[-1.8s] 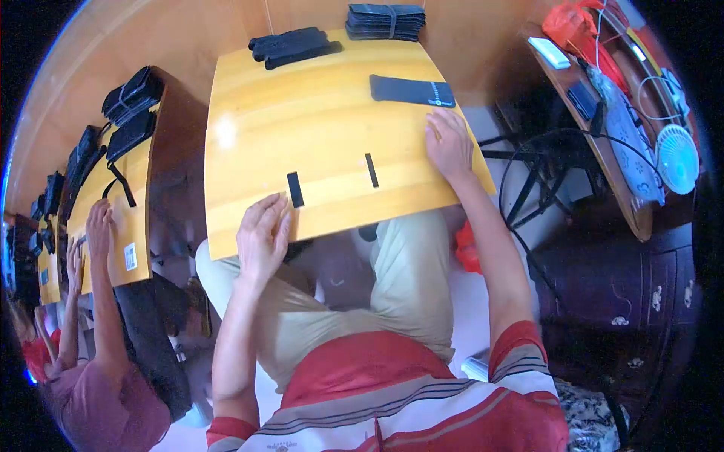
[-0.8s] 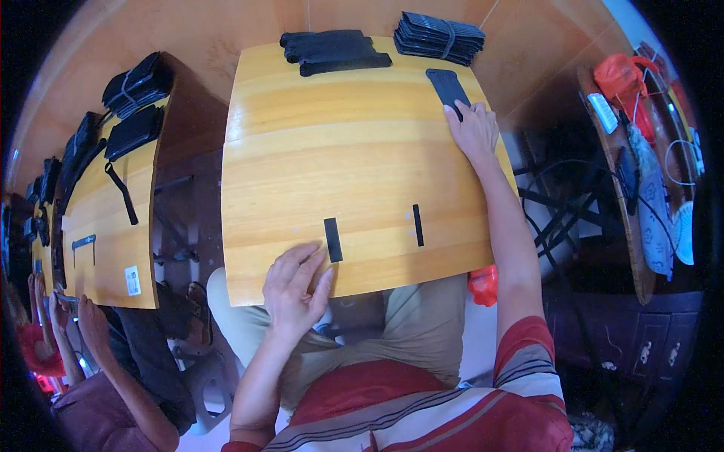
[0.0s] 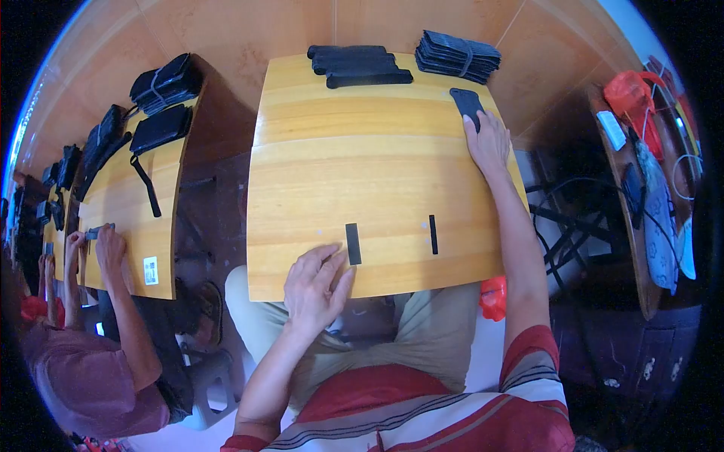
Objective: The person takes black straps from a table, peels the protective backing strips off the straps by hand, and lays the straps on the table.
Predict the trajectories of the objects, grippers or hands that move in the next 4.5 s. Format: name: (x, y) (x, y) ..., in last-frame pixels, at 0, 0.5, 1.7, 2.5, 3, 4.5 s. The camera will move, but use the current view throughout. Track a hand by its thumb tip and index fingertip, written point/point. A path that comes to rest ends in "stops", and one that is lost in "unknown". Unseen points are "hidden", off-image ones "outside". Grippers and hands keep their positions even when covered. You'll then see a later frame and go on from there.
bundle of black straps: (369, 78) (369, 78) (378, 95) (348, 267) (343, 285) (340, 299)
left hand: (348, 271)/(341, 256) (347, 270)/(340, 254) (344, 274)/(334, 258) (386, 324)/(387, 302) (389, 342)/(383, 320) (388, 353)/(380, 329)
right hand: (468, 120)/(481, 110) (395, 81)/(409, 63) (430, 118)/(429, 131) (409, 331)/(407, 315) (401, 349)/(400, 333) (392, 355)/(393, 339)

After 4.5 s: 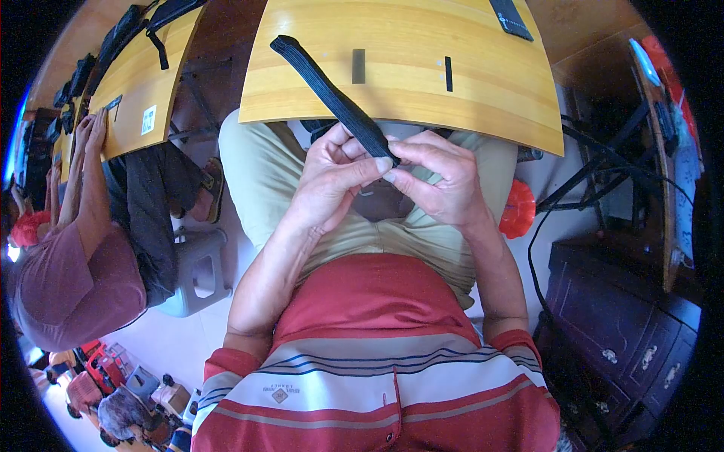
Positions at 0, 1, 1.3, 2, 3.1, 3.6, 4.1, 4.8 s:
left hand: (386, 163)/(378, 132) (392, 163)/(385, 133) (394, 165)/(388, 134) (392, 168)/(389, 137) (390, 162)/(387, 142) stops
right hand: (390, 175)/(393, 147) (398, 174)/(401, 150) (400, 174)/(401, 149) (407, 172)/(401, 156) stops

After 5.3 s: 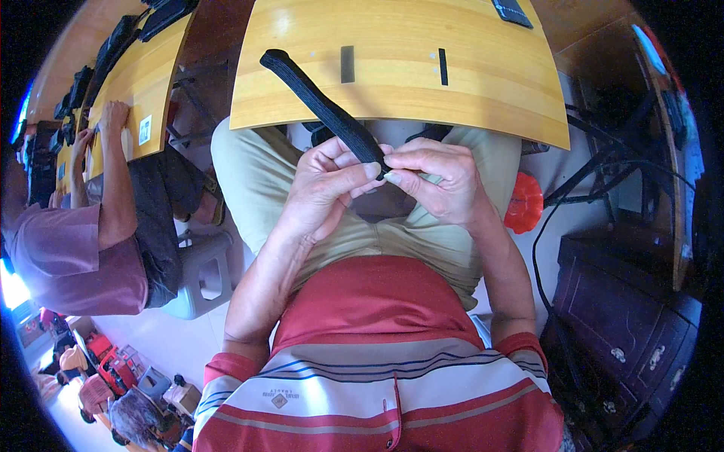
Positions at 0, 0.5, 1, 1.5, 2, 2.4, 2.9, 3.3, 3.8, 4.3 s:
bundle of black straps: (325, 110) (326, 108) (325, 108) (325, 108) (313, 114) (320, 116) (334, 117) (359, 116) (325, 114) (330, 127)
left hand: (373, 166)/(375, 144) (369, 165)/(375, 141) (376, 167)/(377, 145) (382, 169)/(379, 145) (381, 167)/(377, 145) (387, 175)/(383, 150) (392, 181)/(387, 166) (389, 194)/(392, 175) (375, 184)/(377, 165) (368, 206)/(369, 189)
right hand: (395, 176)/(391, 162) (394, 175)/(392, 162) (395, 176)/(393, 164) (397, 173)/(395, 161) (397, 172)/(395, 160) (403, 171)/(398, 166) (400, 185)/(403, 182) (406, 193)/(409, 188) (390, 185)/(390, 174) (392, 201)/(392, 191)

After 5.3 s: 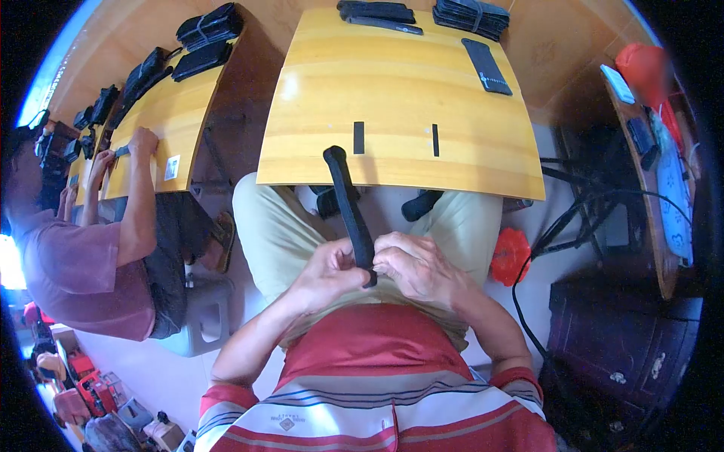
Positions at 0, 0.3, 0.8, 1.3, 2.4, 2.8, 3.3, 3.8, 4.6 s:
bundle of black straps: (351, 215) (348, 213) (336, 213) (298, 253) (287, 239) (290, 239) (282, 231) (269, 220) (281, 218)
single black strap: hidden hidden hidden (484, 2) (304, 69) (293, 62) stops
left hand: (368, 276)/(376, 262) (366, 280)/(371, 266) (348, 284)/(352, 273) (303, 315)/(302, 307) (289, 290)/(292, 281) (292, 287)/(295, 279) (280, 266)/(296, 271) (282, 256)/(297, 252) (319, 242)/(318, 222)
right hand: (380, 266)/(385, 262) (373, 269)/(375, 256) (356, 265)/(356, 257) outside (309, 91)/(312, 86) (296, 81)/(300, 75) (291, 80)/(295, 73) (293, 109)/(297, 98) (335, 256)/(330, 227)

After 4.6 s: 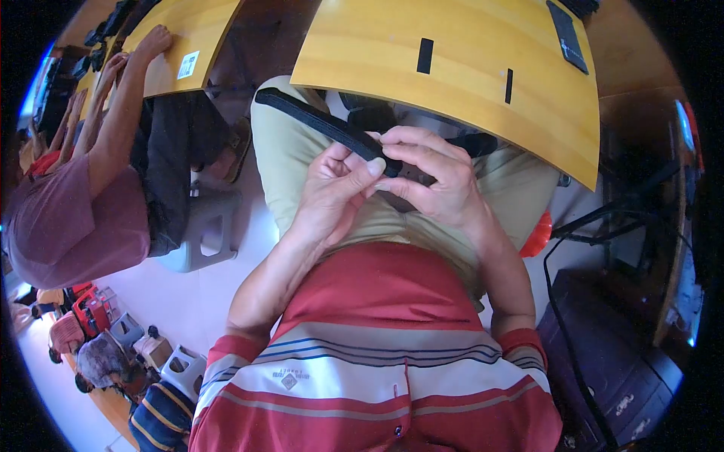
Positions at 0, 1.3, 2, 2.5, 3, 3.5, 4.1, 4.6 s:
bundle of black straps: (328, 127) (341, 132) (334, 128) (326, 124) (329, 132) (320, 133) (316, 174) (288, 136)
single black strap: hidden hidden hidden hidden hidden hidden (336, 200) (298, 147)
left hand: (374, 164)/(375, 139) (386, 179)/(385, 147) (384, 177)/(380, 152) (387, 181)/(381, 154) (371, 191)/(373, 166) (361, 197)/(371, 180) (308, 243)/(310, 242) (296, 209)/(307, 187)
right hand: (387, 185)/(390, 149) (393, 192)/(400, 164) (400, 185)/(397, 165) (404, 181)/(400, 172) (396, 180)/(398, 173) (376, 189)/(375, 181) outside (316, 198)/(315, 132)

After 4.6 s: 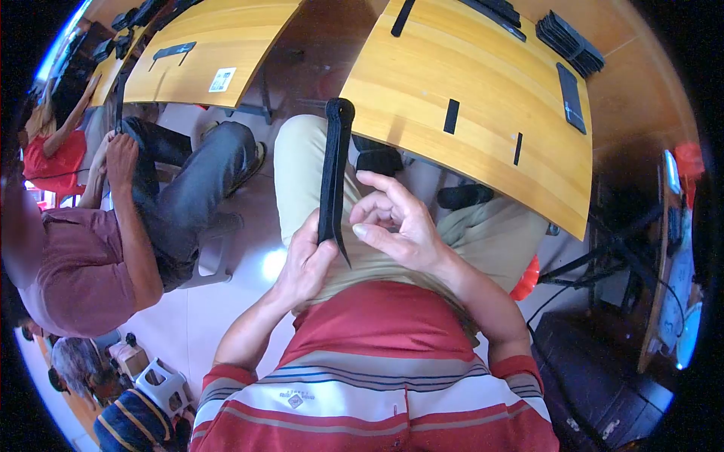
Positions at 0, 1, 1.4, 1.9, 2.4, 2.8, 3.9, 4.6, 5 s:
bundle of black straps: (331, 175) (333, 163) (385, 198) (330, 190) (331, 186) (337, 182) (331, 179) (340, 170) (351, 179)
single black strap: (339, 186) (343, 187) (485, 91) (523, 8) (445, 28) (445, 29) (429, 11) hidden hidden
left hand: (332, 242)/(341, 224) (345, 220)/(352, 223) (364, 249)/(358, 259) (330, 240)/(330, 252) (331, 225)/(329, 238) (336, 220)/(332, 234) (322, 215)/(333, 230) (378, 204)/(388, 188) (392, 227)/(395, 198)
right hand: (358, 236)/(359, 176) (364, 252)/(364, 237) (536, 45)/(528, 51) (529, 5)/(523, 10) (443, 48)/(445, 45) (437, 48)/(439, 48) (433, 33)/(435, 28) (395, 229)/(405, 208) (401, 236)/(410, 216)

